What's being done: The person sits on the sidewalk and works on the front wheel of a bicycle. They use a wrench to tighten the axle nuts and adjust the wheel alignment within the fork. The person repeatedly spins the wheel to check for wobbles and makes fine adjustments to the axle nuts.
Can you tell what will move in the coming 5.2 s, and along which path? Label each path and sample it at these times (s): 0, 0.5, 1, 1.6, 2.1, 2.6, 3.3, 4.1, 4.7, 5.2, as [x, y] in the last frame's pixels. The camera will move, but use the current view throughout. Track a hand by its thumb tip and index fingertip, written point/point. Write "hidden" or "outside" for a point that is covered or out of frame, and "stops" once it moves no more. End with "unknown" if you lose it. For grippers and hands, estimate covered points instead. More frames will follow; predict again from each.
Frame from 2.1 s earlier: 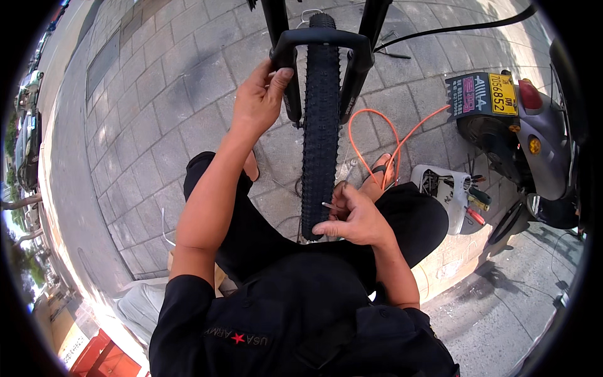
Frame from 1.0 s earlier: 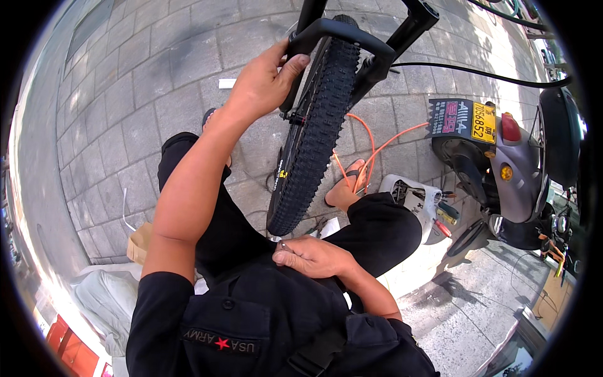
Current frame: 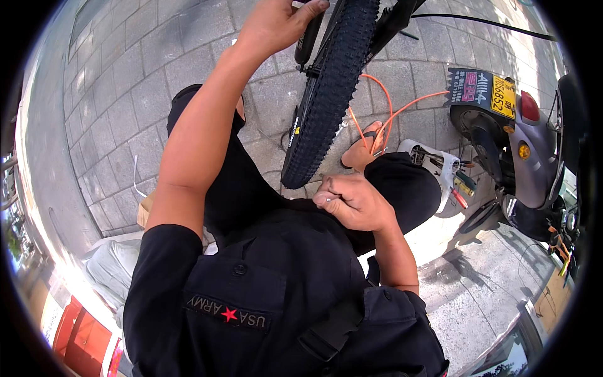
black mountain bike with knobby front wheel: [334, 61] [308, 45] [308, 37] [305, 53] [308, 39] [304, 44] [310, 42] [310, 42] [320, 41] [322, 41]
small silver hex key: [325, 198] [219, 140] [268, 139] hidden hidden [301, 130] [352, 122] [360, 80] [337, 78] [342, 69]
left hand: [324, 5]/outside outside outside outside outside outside [270, 49]/[264, 27] [319, 81]/[319, 91] [323, 75]/[322, 82] [326, 76]/[323, 84]
right hand: [318, 199]/[323, 201] [231, 154]/[239, 151] [283, 148]/[285, 147] [272, 210]/[272, 215] [290, 161]/[294, 165] [306, 142]/[312, 143] [355, 119]/[356, 105] [362, 82]/[355, 79] [344, 68]/[341, 77] [340, 66]/[344, 72]

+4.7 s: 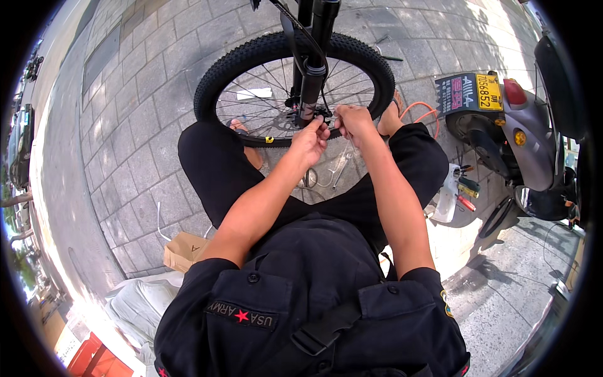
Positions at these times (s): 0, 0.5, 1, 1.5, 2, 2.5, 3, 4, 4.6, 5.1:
black mountain bike with knobby front wheel: [312, 87] [313, 87] [304, 88] [302, 89] [301, 89] [300, 87] [297, 88] [305, 89] [309, 88] [300, 88]
small silver hex key: [333, 117] [336, 108] [329, 116] [327, 119] [323, 122] [328, 129] [322, 130] [330, 109] stops
right hand: [337, 107]/[336, 116] [334, 105]/[338, 110] [331, 111]/[335, 120] [328, 120]/[332, 125] [328, 121]/[332, 124] [324, 131]/[330, 133] [321, 143]/[328, 139] [331, 113]/[332, 108] [334, 114]/[333, 111] [328, 114]/[330, 114]

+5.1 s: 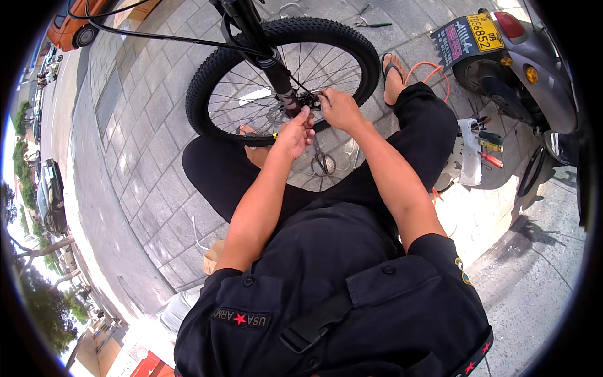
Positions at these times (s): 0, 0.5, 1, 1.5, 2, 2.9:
small silver hex key: [318, 94] [315, 96] [313, 94] [318, 102] [315, 110] [319, 111]
left hand: [308, 108]/[313, 118] [308, 122]/[308, 126] [306, 123]/[305, 128] [304, 119]/[307, 122] [298, 110]/[303, 116] [307, 105]/[306, 116]
right hand: [320, 97]/[324, 97] [317, 99]/[315, 95] [316, 96]/[315, 95] [323, 98]/[325, 107] [317, 106]/[321, 115] [319, 108]/[322, 112]

